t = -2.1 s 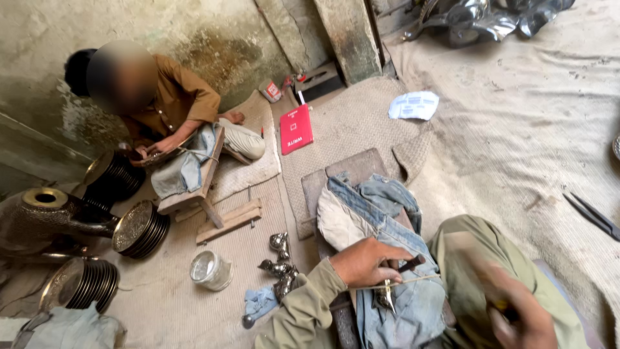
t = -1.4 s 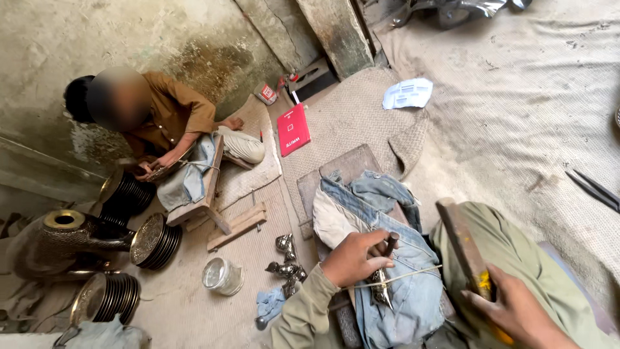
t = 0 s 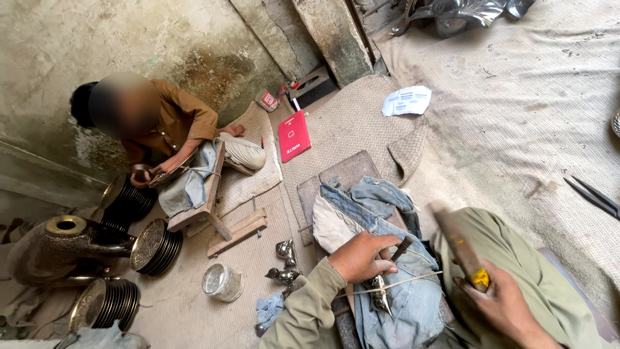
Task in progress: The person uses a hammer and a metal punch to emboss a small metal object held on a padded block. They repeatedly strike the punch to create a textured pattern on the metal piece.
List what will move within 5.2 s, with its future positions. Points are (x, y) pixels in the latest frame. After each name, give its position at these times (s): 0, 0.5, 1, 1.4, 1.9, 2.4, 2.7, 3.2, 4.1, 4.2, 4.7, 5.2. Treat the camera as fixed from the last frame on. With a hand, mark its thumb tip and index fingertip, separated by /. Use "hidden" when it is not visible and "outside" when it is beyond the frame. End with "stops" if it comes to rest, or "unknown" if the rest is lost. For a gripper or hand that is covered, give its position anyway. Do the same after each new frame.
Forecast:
wooden striking stick with yellow paint: (461, 248) (444, 253) (464, 248) (461, 252) (472, 248) (440, 257) (449, 250) (461, 251) (444, 243) (458, 236) (445, 245) (472, 237)
left hand: (395, 272)/(401, 242) (395, 272)/(403, 243) (395, 272)/(405, 244) (394, 272)/(398, 245) (395, 273)/(405, 249) (393, 276)/(402, 254) (389, 268)/(391, 244) (392, 262)/(397, 237) (391, 259)/(395, 235) (391, 258)/(396, 234) (390, 259)/(397, 235) (394, 264)/(396, 239)
right hand: (460, 281)/(462, 261) (459, 286)/(460, 272) (460, 277)/(468, 259) (465, 284)/(465, 262) (465, 279)/(466, 256) (465, 295)/(461, 279) (451, 287)/(458, 264) (457, 273)/(463, 257) (460, 272)/(459, 255) (462, 270)/(466, 253) (464, 275)/(462, 260) (465, 266)/(466, 245)

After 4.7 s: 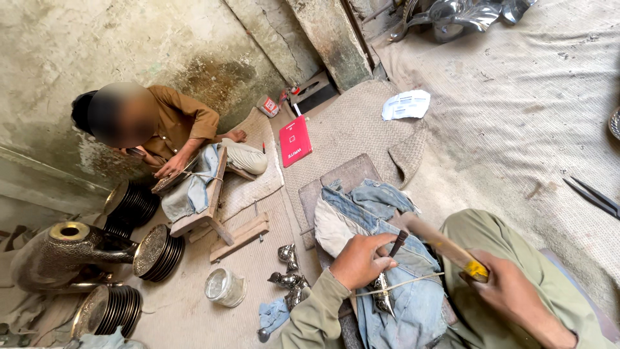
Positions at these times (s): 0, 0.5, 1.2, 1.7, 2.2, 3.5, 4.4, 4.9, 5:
wooden striking stick with yellow paint: (447, 248) (473, 239) (506, 307) (398, 243) (346, 243) (353, 247) (358, 252) (353, 254) (360, 259)
dark metal punch: (396, 245) (397, 247) (334, 268) (348, 259) (348, 258) (349, 261) (350, 265) (351, 267) (353, 271)
left hand: (392, 262)/(399, 238) (396, 267)/(397, 242) (350, 271)/(338, 261) (362, 263)/(348, 254) (361, 259)/(349, 256) (363, 264)/(350, 257) (362, 266)/(352, 264) stops
right hand: (466, 278)/(463, 263) (467, 269)/(467, 248) (439, 315)/(441, 300) (421, 286)/(412, 248) (384, 264)/(371, 238) (391, 269)/(380, 249) (397, 273)/(387, 255) (397, 281)/(388, 255) (402, 280)/(393, 258)

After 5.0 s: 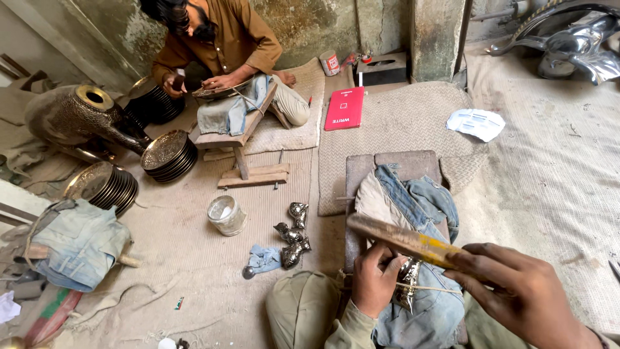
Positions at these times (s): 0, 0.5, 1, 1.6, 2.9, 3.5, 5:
wooden striking stick with yellow paint: (415, 244) (413, 247) (413, 244) (403, 242) (405, 241) (412, 244) (446, 204)
dark metal punch: (393, 253) (393, 255) (390, 254) (388, 255) (385, 255) (387, 257) (405, 232)
left hand: (404, 256)/(398, 246) (403, 258)/(394, 256) (401, 258)/(392, 257) (400, 258)/(390, 257) (400, 262)/(391, 261) (399, 264)/(394, 259) (414, 246)/(409, 221)
right hand: (454, 281)/(453, 257) (455, 286)/(452, 262) (455, 284)/(456, 258) (447, 284)/(443, 265) (449, 275)/(444, 258) (454, 277)/(448, 259) (478, 225)/(482, 209)

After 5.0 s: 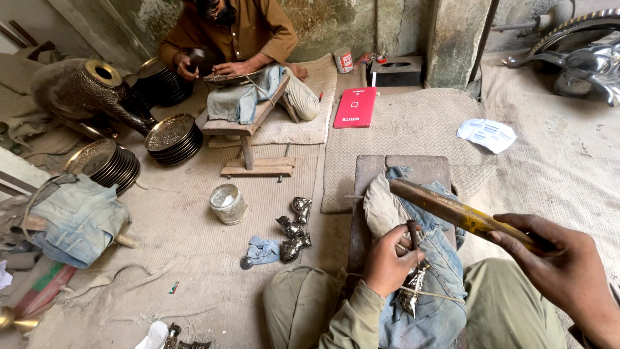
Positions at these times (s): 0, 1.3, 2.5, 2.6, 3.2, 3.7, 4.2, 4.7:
wooden striking stick with yellow paint: (460, 215) (455, 224) (448, 235) (454, 214) (451, 230) (444, 245) stops
dark metal punch: (415, 239) (413, 243) (410, 248) (410, 249) (406, 254) (404, 255) stops
left hand: (423, 254)/(420, 228) (422, 260)/(419, 240) (418, 267)/(413, 250) (416, 268)/(414, 250) (416, 270)/(409, 256) (414, 273)/(410, 258) (412, 276)/(410, 261) (413, 278)/(409, 264)
right hand: (493, 239)/(497, 224) (493, 243)/(495, 236) (485, 254)/(487, 248) (499, 241)/(500, 231) (491, 254)/(490, 243) (479, 272)/(481, 264) (486, 279)/(488, 266) (485, 278)/(492, 267)

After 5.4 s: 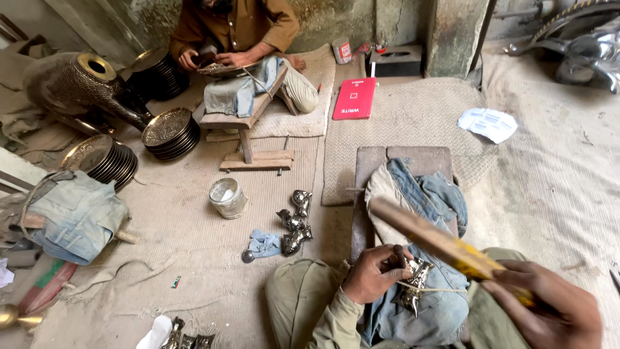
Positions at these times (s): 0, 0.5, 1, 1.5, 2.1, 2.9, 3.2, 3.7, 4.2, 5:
wooden striking stick with yellow paint: (446, 247) (488, 284) (521, 276) (511, 266) (505, 265) (514, 269) (521, 258) (516, 274) outside (543, 248)
dark metal punch: (401, 259) (421, 253) (441, 249) (444, 253) (442, 251) (441, 249) (441, 250) (420, 246) (345, 243) (379, 246)
left hand: (411, 274)/(411, 262) (430, 264)/(428, 251) (446, 266)/(450, 240) (445, 267)/(452, 243) (444, 267)/(449, 245) (443, 268)/(443, 249) (442, 268)/(448, 246) (430, 258)/(434, 240) (355, 251)/(354, 240) (394, 259)/(387, 244)
right hand: (491, 289)/(499, 281) (493, 324)/(503, 297) (520, 309)/(539, 272) (530, 299)/(537, 259) (533, 298)/(528, 261) (536, 288)/(528, 254) (539, 293)/(539, 253) (556, 301)/(537, 271) (587, 316)/(612, 299) (499, 151)/(507, 138)

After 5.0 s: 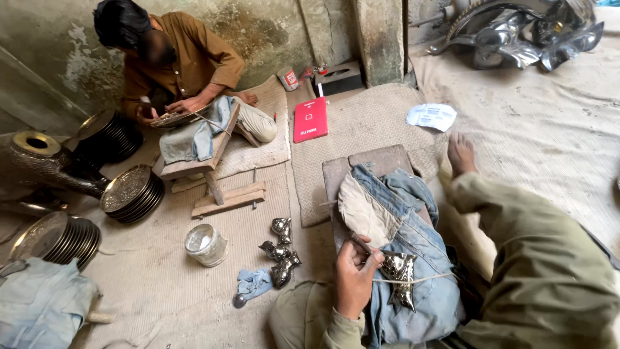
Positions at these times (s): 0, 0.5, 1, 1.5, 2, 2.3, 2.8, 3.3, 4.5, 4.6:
wooden striking stick with yellow paint: (503, 211) (442, 208) (411, 208) (415, 223) (418, 222) (416, 205) (418, 223) (420, 217) (419, 217) (422, 226)
dark metal punch: (363, 245) (394, 244) (391, 240) (394, 243) stops
left hand: (380, 254)/(370, 242) (406, 255)/(396, 241) (404, 253)/(393, 236) (407, 255)/(396, 239) stops
right hand: (447, 136)/(451, 123) (456, 243)/(458, 213) (454, 228)/(435, 202) (460, 226)/(439, 206) (460, 224)/(439, 207) (457, 223)/(442, 204) (460, 229)/(441, 208) (461, 225)/(444, 205) (464, 227)/(445, 205) (465, 233)/(446, 211)

